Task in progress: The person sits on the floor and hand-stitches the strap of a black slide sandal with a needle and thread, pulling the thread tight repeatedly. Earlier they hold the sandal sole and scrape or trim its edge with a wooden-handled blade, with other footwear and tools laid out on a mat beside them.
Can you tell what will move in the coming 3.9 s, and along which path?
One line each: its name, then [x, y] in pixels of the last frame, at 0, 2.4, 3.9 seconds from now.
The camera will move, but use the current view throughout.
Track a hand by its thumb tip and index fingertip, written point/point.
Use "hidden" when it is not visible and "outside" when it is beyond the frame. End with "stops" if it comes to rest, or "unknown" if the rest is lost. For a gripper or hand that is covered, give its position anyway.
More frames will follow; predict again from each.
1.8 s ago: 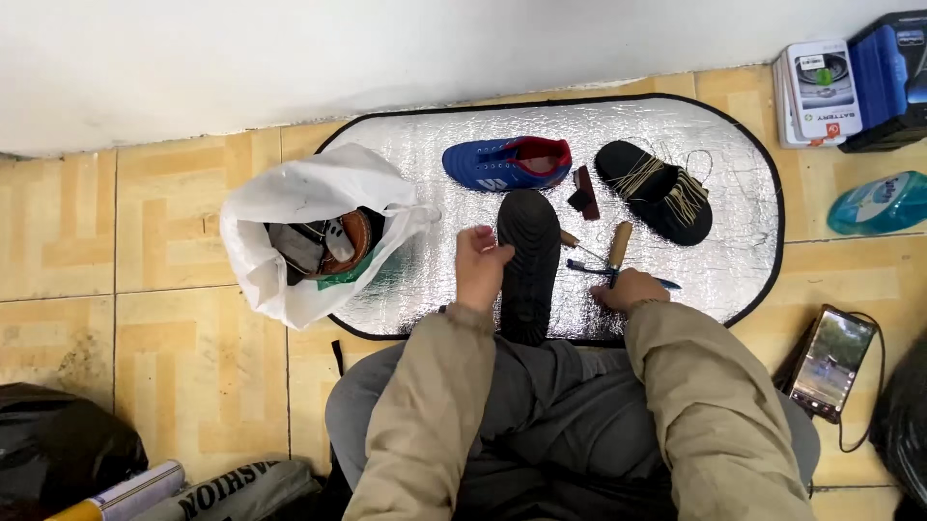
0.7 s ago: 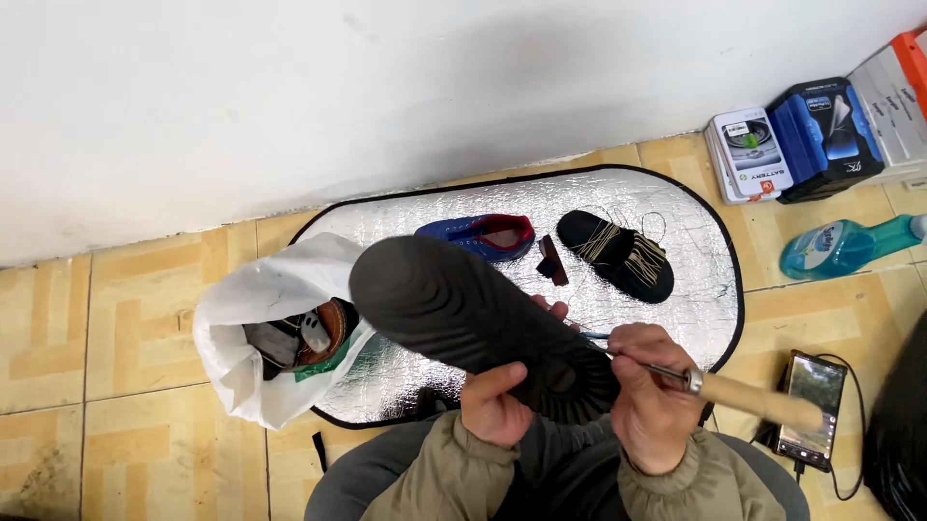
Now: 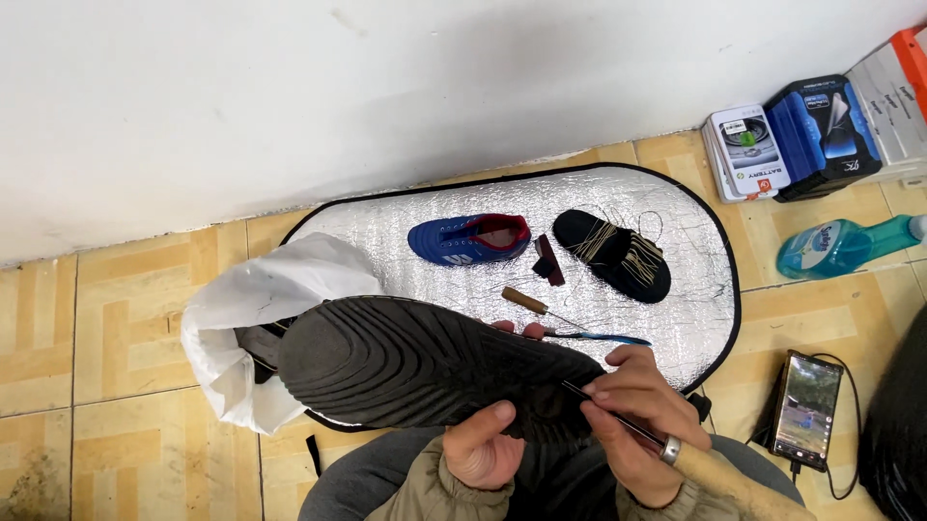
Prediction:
brown sandal with black ridged sole: [442, 369] [442, 399] [447, 400]
blade tool with light wooden handle: [688, 460] [676, 479] [684, 482]
left hand: [510, 413]/[503, 323] [525, 433]/[491, 342] [535, 433]/[504, 345]
right hand: [584, 409]/[600, 407] [585, 422]/[613, 426] [603, 416]/[637, 421]

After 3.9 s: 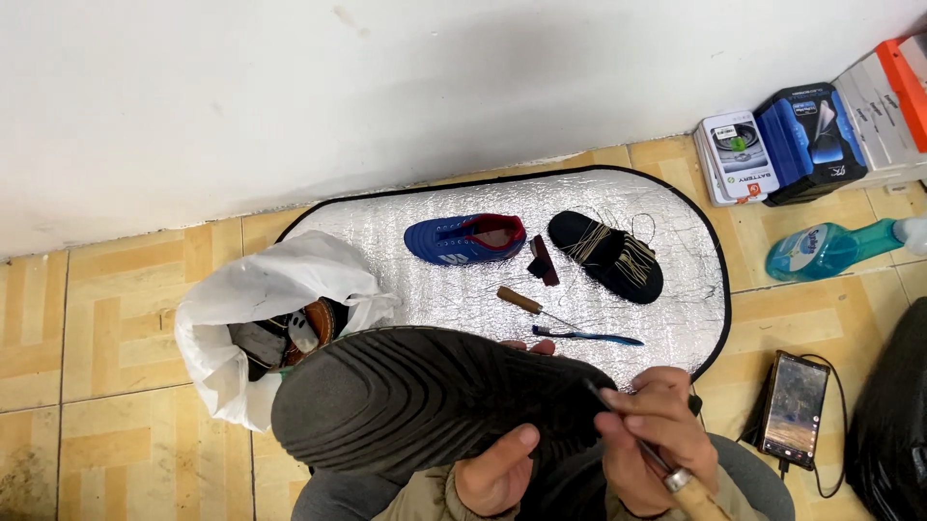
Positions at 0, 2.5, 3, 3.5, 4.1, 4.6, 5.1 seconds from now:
brown sandal with black ridged sole: [442, 402] [403, 401] [399, 398] [398, 414] [399, 425] [418, 400] [471, 331]
blade tool with light wooden handle: [681, 485] [668, 497] [675, 496] [625, 492] [631, 493] [693, 462] [663, 454]
left hand: [531, 436]/[501, 346] outside/[461, 474] [474, 435]/[458, 342] [482, 437]/[472, 337] [496, 439]/[474, 341] [496, 433]/[484, 338] [453, 376]/[488, 327]
right hand: [599, 418]/[634, 424] [608, 442]/[629, 442] [630, 438]/[647, 444] [594, 423]/[618, 436] [595, 423]/[612, 436] [615, 419]/[632, 421] [595, 437]/[593, 425]

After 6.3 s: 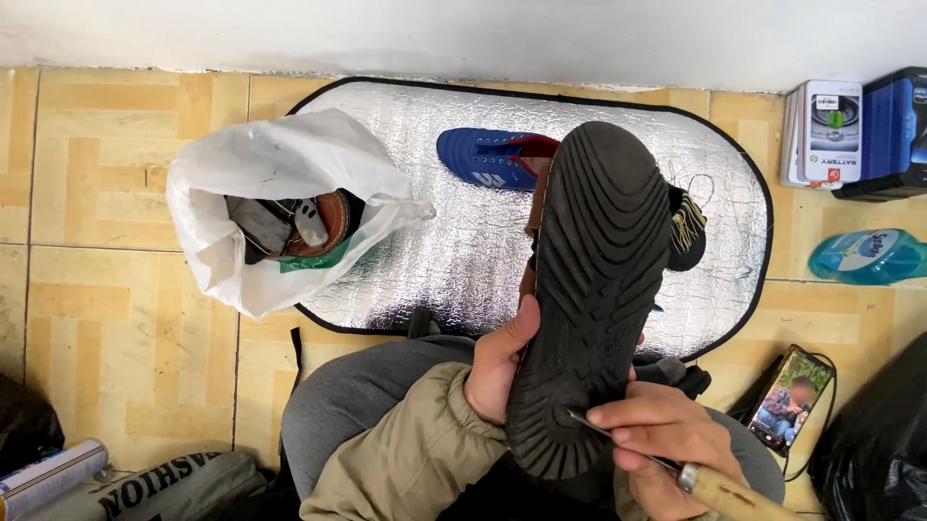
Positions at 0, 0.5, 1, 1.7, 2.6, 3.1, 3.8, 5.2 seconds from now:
brown sandal with black ridged sole: [589, 297] [649, 287] [607, 300] [652, 288] stops
blade tool with light wooden handle: [695, 480] [773, 310] [624, 310] [639, 287] [675, 301] stops
blue sports shoe with red lining: [495, 159] [495, 159] [495, 159] [601, 163] [515, 203] [581, 196] stops
black slide sandal wound with thread: [685, 229] [685, 229] [685, 229] [685, 229] [695, 225] [622, 308] [658, 269] [537, 217]
left hand: [531, 301]/[580, 249] [514, 285]/[541, 236] [530, 306]/[538, 239] [549, 216]/[571, 159] [502, 203]/[508, 192] [626, 282]/[608, 240] [621, 336]/[635, 273] [552, 272]/[524, 220]
right hand: [615, 448]/[617, 443] [689, 311]/[670, 322] [625, 300]/[620, 302] [660, 279]/[652, 280] [687, 259]/[743, 223] [723, 371]/[729, 270] [717, 327]/[726, 326] outside

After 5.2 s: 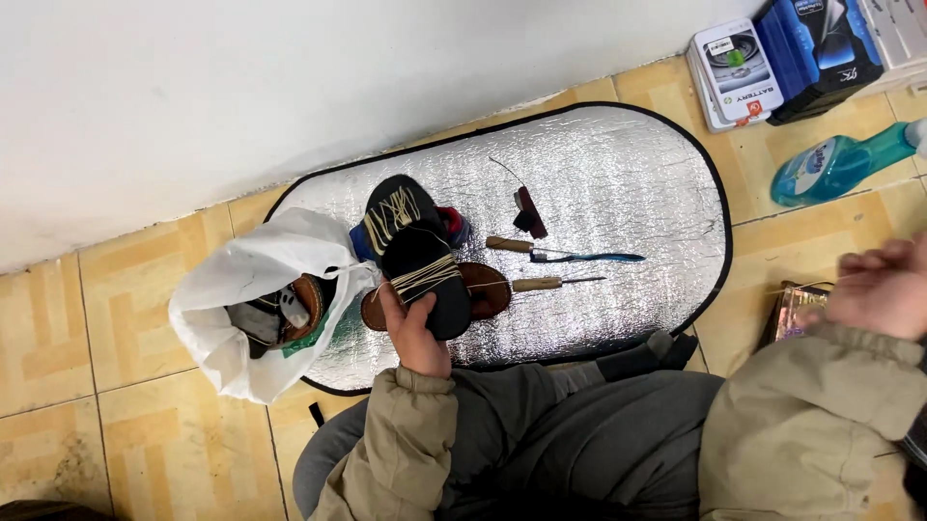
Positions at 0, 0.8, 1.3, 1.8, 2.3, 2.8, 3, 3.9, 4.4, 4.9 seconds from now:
black slide sandal wound with thread: [417, 256] [571, 224] [536, 236] [475, 234] [523, 247] [558, 220] [574, 226] [446, 251] [475, 263] [573, 221]
left hand: [427, 300]/[397, 265] [445, 311]/[458, 338] [497, 339]/[471, 313] [483, 312]/[472, 278] [505, 327]/[516, 345] [545, 504]/[546, 510] [528, 423]/[514, 413] [452, 323]/[454, 285] [465, 325]/[468, 294] [514, 354]/[510, 364]
right hand: [892, 245]/[898, 233] [570, 256]/[572, 237] [546, 258]/[539, 248] [522, 286]/[536, 261] [551, 269]/[541, 269] [567, 261]/[566, 237] [579, 259]/[572, 246] [523, 301]/[525, 311] [535, 320]/[523, 263] [567, 271]/[587, 232]

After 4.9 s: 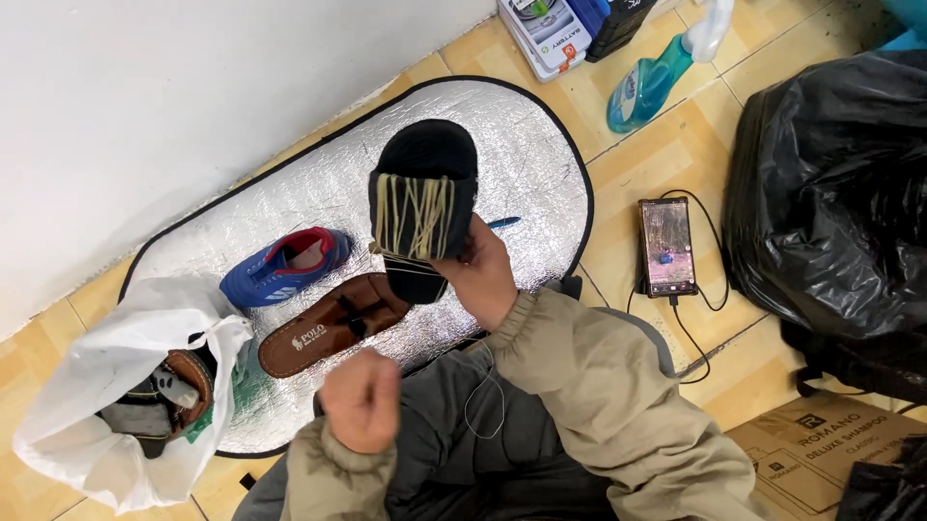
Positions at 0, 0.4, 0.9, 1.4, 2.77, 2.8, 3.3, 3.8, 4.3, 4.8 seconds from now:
black slide sandal wound with thread: [423, 213] [473, 208] [431, 220] [450, 212] [420, 281] [415, 286] [308, 316] [330, 337] [316, 346] [316, 323]
left hand: [400, 368]/[401, 378] [257, 333]/[270, 349] [339, 339]/[310, 301] [356, 347]/[357, 352] [311, 356]/[315, 326] [310, 358]/[311, 314] [319, 339]/[271, 330] [321, 354]/[289, 331] [315, 358]/[284, 334] [334, 346]/[273, 327]
right hand: [432, 264]/[437, 220] [482, 218]/[483, 204] [427, 260]/[434, 227] [455, 222]/[461, 218] [440, 280]/[437, 273] [433, 284]/[429, 277] [397, 343]/[417, 370] [390, 310]/[372, 290] [388, 311]/[390, 319] [365, 373]/[381, 369]

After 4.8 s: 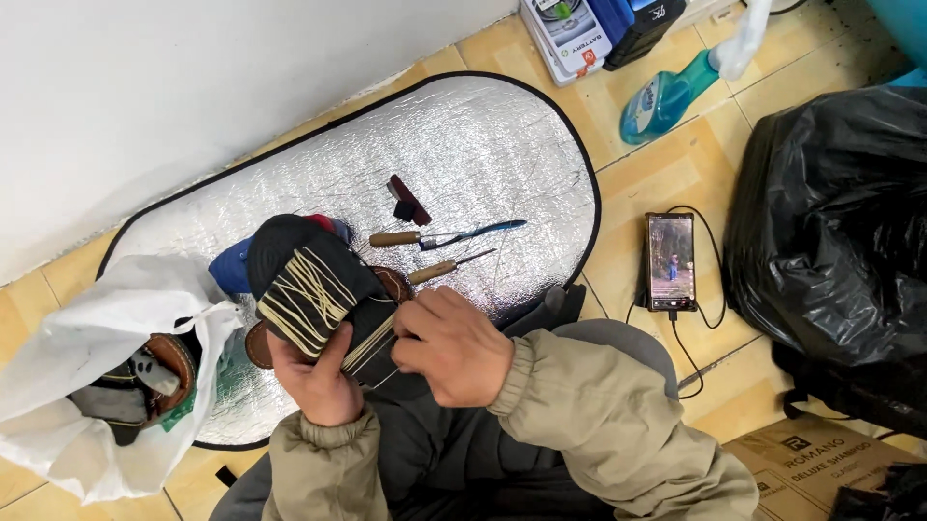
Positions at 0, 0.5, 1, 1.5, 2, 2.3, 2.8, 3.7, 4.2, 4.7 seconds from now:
black slide sandal wound with thread: [330, 304] [261, 322] [329, 305] [308, 320] [375, 285] [403, 247] [381, 246] [376, 246] [357, 272] [319, 308]
left hand: [347, 330]/[287, 304] [249, 330]/[207, 323] [335, 326]/[289, 315] [307, 333]/[257, 323] [349, 334]/[354, 304] [347, 360]/[363, 376] [319, 364]/[299, 330] [441, 466]/[437, 465] [386, 367]/[348, 342] [373, 372]/[370, 347]
right hand: [389, 359]/[403, 357] [508, 277]/[523, 278] [381, 361]/[365, 343] [536, 258]/[517, 252] [437, 292]/[431, 274] [460, 263]/[451, 250] [446, 276]/[441, 247] [441, 288]/[440, 248] [439, 311]/[432, 294] [464, 287]/[461, 280]

